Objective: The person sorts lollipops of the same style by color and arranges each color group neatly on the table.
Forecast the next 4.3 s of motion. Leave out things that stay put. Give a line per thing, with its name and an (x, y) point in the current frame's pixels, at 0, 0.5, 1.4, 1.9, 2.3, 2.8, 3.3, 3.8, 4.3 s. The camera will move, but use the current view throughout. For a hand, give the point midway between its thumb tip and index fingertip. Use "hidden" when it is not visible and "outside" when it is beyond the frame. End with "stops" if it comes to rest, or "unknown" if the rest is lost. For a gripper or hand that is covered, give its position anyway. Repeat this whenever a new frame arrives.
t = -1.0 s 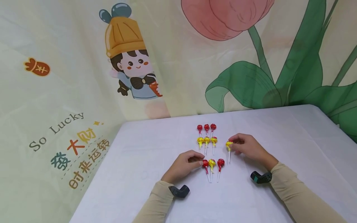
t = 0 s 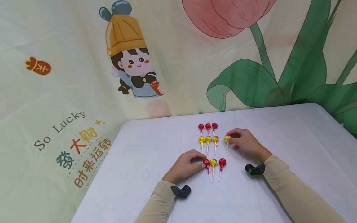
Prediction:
right hand: (217, 137) (213, 135) (212, 135) (212, 135) (211, 135) (212, 135) (215, 134) (217, 139) (218, 148)

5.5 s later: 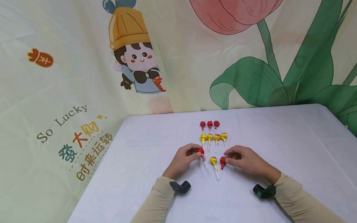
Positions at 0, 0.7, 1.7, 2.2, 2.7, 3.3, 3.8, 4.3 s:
red lollipop: (201, 154) (199, 152) (196, 143) (193, 135) (194, 132) (195, 129) stops
left hand: (192, 150) (190, 147) (186, 138) (183, 131) (185, 128) (185, 125) (186, 123) (187, 123)

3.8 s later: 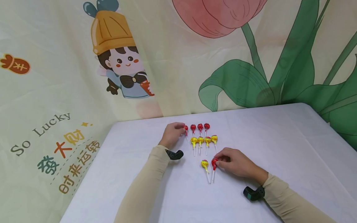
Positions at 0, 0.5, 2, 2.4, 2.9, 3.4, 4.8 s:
left hand: (176, 127) (178, 127) (180, 126) (180, 126) (176, 126) (174, 132) (184, 149)

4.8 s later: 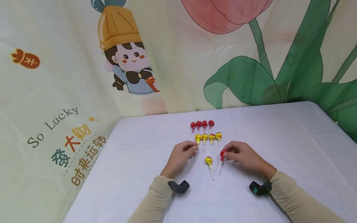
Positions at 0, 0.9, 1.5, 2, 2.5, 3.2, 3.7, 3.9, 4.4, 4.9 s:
red lollipop: (223, 156) (225, 151) (224, 144) (227, 133) (226, 127) (221, 123) (218, 123) stops
left hand: (188, 145) (194, 152) (196, 156) (196, 157) (196, 158) stops
right hand: (213, 152) (215, 147) (215, 140) (217, 129) (215, 122) (211, 119) (208, 120) stops

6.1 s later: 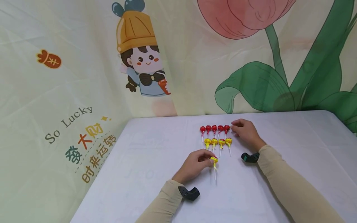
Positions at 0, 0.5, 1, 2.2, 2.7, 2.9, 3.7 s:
yellow lollipop: (215, 162) (212, 159) (210, 155) (200, 144) stops
left hand: (204, 158) (203, 154) (200, 151) (191, 141) stops
right hand: (221, 125) (224, 128) (225, 132) (231, 136) (236, 137) (238, 138) (244, 137)

